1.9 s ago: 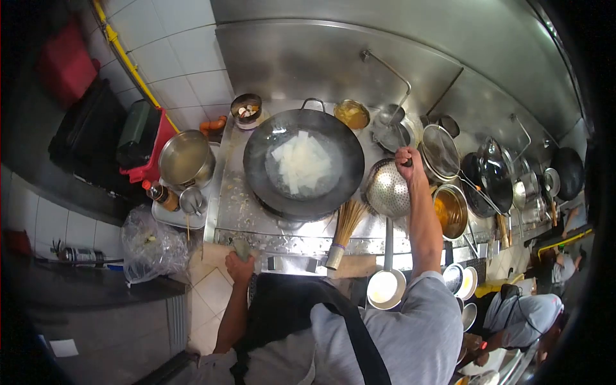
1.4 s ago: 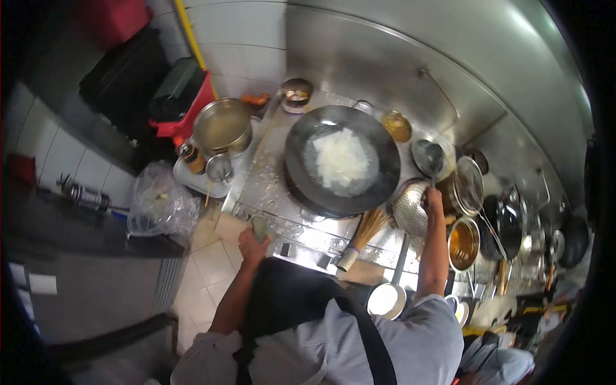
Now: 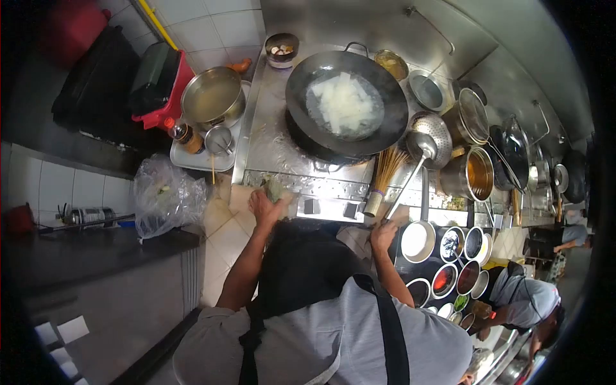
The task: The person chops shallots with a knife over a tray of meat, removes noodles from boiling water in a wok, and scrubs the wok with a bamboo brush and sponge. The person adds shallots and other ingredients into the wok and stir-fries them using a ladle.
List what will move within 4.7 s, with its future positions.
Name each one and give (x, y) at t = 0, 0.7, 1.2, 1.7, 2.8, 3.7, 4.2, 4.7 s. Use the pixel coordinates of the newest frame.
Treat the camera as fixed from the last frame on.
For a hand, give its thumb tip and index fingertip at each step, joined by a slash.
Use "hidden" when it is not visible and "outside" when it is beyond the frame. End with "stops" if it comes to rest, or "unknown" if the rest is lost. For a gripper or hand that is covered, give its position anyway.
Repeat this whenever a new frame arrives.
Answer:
bamboo wok brush: (383, 179) (315, 185) (262, 131) (275, 154) (336, 184) (344, 188) (403, 189) (399, 184)
green sponge cloth: (273, 189) (264, 209) (263, 210) (262, 210) (264, 207) (264, 202) stops
left hand: (283, 197)/(263, 189) (269, 218)/(255, 197) unknown
right hand: (381, 219)/(390, 218) (319, 199)/(328, 185) (261, 134)/(273, 139) (278, 159)/(285, 155) (348, 182)/(344, 178) (361, 197)/(359, 188) (419, 190)/(419, 188) (394, 207)/(406, 194)

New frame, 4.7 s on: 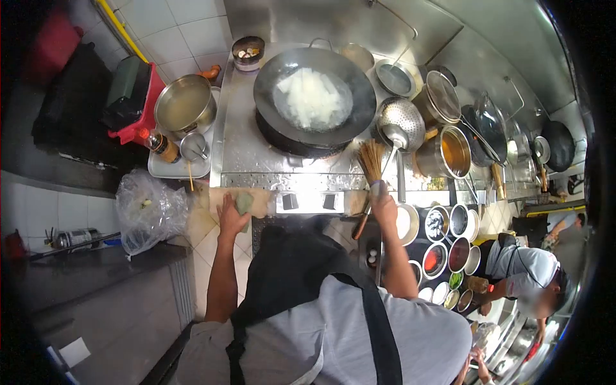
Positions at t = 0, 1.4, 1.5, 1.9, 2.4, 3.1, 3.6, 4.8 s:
long steel ladle: (388, 162) (353, 122) (351, 122) (344, 126) (357, 96) (399, 128) (402, 155) (388, 157)
green sponge cloth: (244, 202) (220, 203) (218, 215) (222, 252) (231, 256) (231, 255) (284, 176) (303, 148)
left hand: (249, 211)/(229, 191) (228, 207)/(221, 196) (223, 217)/(215, 208) (228, 251)/(222, 245) (236, 253)/(234, 250) (237, 257)/(233, 250) (274, 156)/(286, 159) (309, 140)/(308, 139)
right hand: (372, 193)/(382, 178) (362, 177)/(363, 152) (360, 174)/(360, 151) (360, 173)/(354, 154) (376, 100)/(386, 104) (385, 182)/(397, 162) (380, 202)/(397, 187) (364, 208)/(381, 194)

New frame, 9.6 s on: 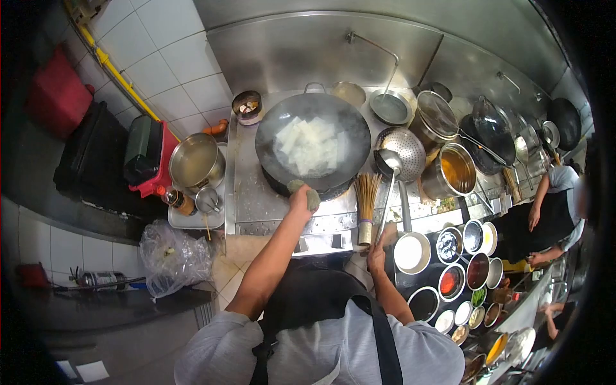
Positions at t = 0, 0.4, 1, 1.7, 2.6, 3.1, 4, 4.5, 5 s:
long steel ladle: (391, 190) (391, 189) (391, 190) (399, 171) (330, 148) (319, 167) (357, 154) (327, 174) (327, 166)
green sponge cloth: (307, 193) (307, 193) (307, 193) (308, 194) (260, 249) (262, 249) (270, 242) (263, 250) (266, 247)
white flat noodles: (309, 144) (309, 144) (309, 144) (309, 144) (304, 147) (300, 158) (314, 143) (297, 153) (304, 158)
left hand: (309, 184)/(310, 183) (308, 184)/(309, 183) (308, 184)/(310, 183) (312, 185)/(310, 184) (258, 243)/(262, 240) (263, 241)/(268, 239) (273, 240)/(276, 232) (264, 244)/(269, 240) (267, 241)/(272, 238)
right hand: (372, 241)/(387, 229) (372, 241)/(387, 228) (372, 242)/(387, 228) (382, 233)/(395, 213) (340, 189)/(342, 170) (340, 206)/(336, 187) (365, 199)/(369, 173) (342, 203)/(339, 187) (350, 217)/(347, 195)

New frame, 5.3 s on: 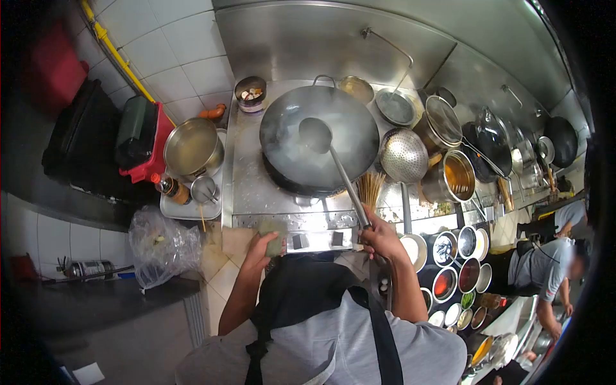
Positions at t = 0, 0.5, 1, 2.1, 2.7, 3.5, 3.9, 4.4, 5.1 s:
long steel ladle: (341, 169) (365, 172) (396, 182) (433, 175) (443, 182) (442, 164) (445, 166) (441, 186) (400, 185)
green sponge cloth: (272, 237) (309, 190) (312, 189) (334, 212) (357, 188) (384, 137) (374, 147) (275, 209) (305, 188)
black wok: (320, 139) (322, 139) (328, 137) (383, 164) (408, 160) (423, 137) (424, 136) (343, 165) (318, 137)
white flat noodles: (307, 154) (316, 142) (316, 142) (344, 160) (396, 156) (399, 162) stops
left hand: (276, 230)/(280, 227) (304, 175)/(312, 179) (316, 178)/(314, 179) (340, 202)/(337, 200) (363, 182)/(359, 180) (393, 144)/(376, 129) (382, 155)/(366, 137) (279, 201)/(275, 197) (307, 182)/(301, 183)
right hand: (362, 231)/(365, 202) (359, 238)/(368, 212) (365, 253)/(380, 231) (395, 243)/(399, 217) (404, 238)/(410, 210) (393, 222)/(410, 195) (394, 226)/(408, 200) (393, 227)/(410, 211) (358, 227)/(379, 213)

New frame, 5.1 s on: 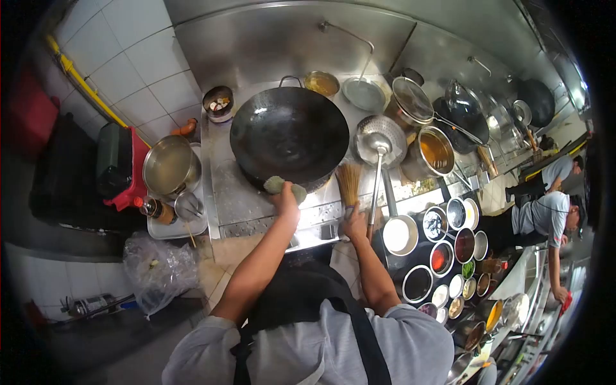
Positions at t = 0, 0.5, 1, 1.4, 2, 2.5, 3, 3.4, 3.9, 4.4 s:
bamboo wok brush: (349, 193) (339, 65) (271, 107) (315, 55) (319, 74) (347, 79) (347, 196) (346, 151) (352, 87) (355, 187)
left hand: (286, 182)/(280, 183) (290, 181)/(289, 180) (292, 182)/(290, 182) (292, 182)/(291, 183) (293, 183)/(292, 182) (293, 180)/(294, 180) stops
right hand: (344, 217)/(362, 200) (330, 107)/(353, 80) (289, 119)/(285, 105) (323, 77)/(324, 66) (324, 93)/(325, 80) (352, 97)/(355, 88) (346, 214)/(358, 206) (344, 182)/(358, 166) (358, 102)/(359, 95) (351, 206)/(362, 198)

